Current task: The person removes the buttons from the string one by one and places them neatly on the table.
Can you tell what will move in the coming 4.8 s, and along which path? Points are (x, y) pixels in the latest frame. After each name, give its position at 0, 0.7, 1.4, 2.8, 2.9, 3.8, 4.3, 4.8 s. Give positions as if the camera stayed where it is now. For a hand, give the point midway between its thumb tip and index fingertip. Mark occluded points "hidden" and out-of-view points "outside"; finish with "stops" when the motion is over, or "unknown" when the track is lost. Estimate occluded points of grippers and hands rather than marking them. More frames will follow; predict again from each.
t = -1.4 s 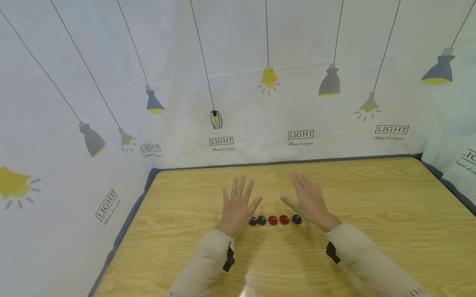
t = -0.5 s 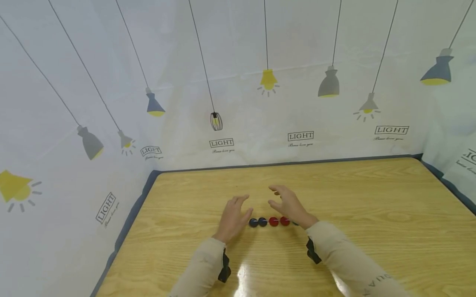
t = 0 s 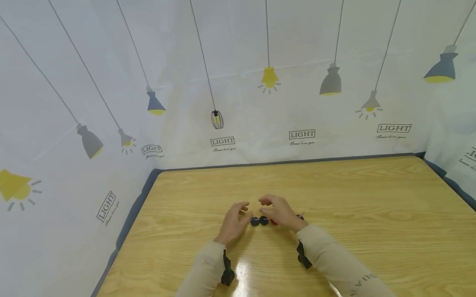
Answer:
left hand: (250, 205) (252, 212) (253, 216) (253, 218) (253, 218) (252, 220) (251, 217) (252, 215)
right hand: (259, 202) (254, 212) (255, 216) stops

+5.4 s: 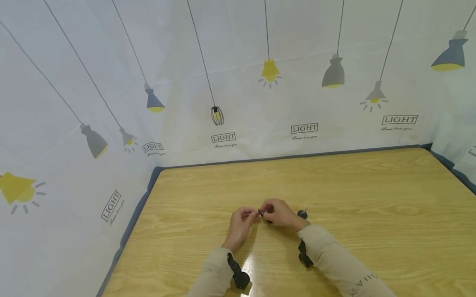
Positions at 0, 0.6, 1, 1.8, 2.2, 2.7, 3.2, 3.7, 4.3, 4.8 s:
black button: (260, 214) (261, 212) (260, 210) (257, 210) (254, 210) (241, 210) (222, 208) (216, 212) stops
left hand: (256, 209) (256, 208) (262, 206) (258, 207) (255, 207) (244, 207) (226, 205) (219, 208) (215, 206) (220, 207)

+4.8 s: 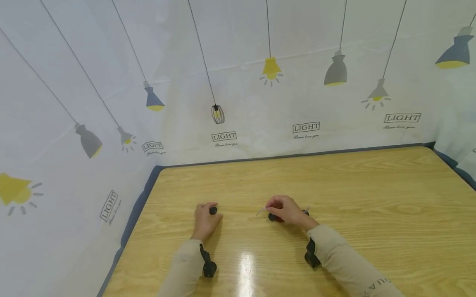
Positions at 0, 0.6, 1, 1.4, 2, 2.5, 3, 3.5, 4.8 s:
left hand: (220, 206) (247, 203) (262, 205) (267, 207) (266, 207) (265, 205) (264, 204) (263, 204) (260, 203)

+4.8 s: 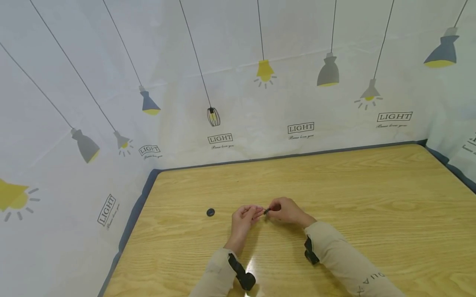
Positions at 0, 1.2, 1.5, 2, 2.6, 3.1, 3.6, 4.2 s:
left hand: (257, 203) (255, 207) (255, 207) (255, 206) (255, 206) (258, 208) (263, 206) (269, 203)

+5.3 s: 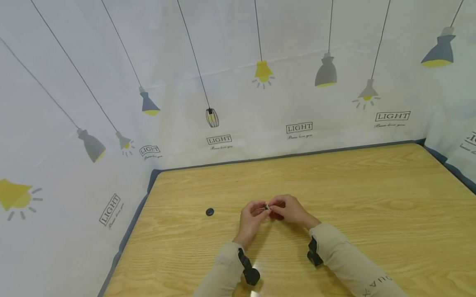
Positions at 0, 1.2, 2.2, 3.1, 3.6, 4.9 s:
black button: (266, 207) (255, 208) (235, 209) (219, 207) (221, 210) (220, 211)
left hand: (266, 204) (256, 204) (238, 204) (223, 203) (224, 206) (246, 200)

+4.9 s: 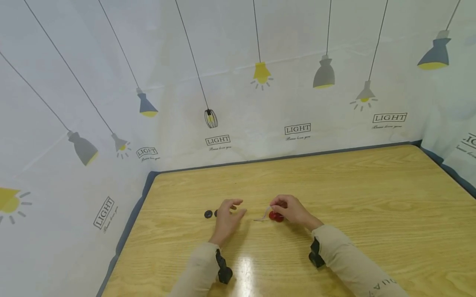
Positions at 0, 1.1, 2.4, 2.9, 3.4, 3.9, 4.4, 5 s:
left hand: (244, 202) (269, 207) (266, 202) (265, 202) (264, 203) stops

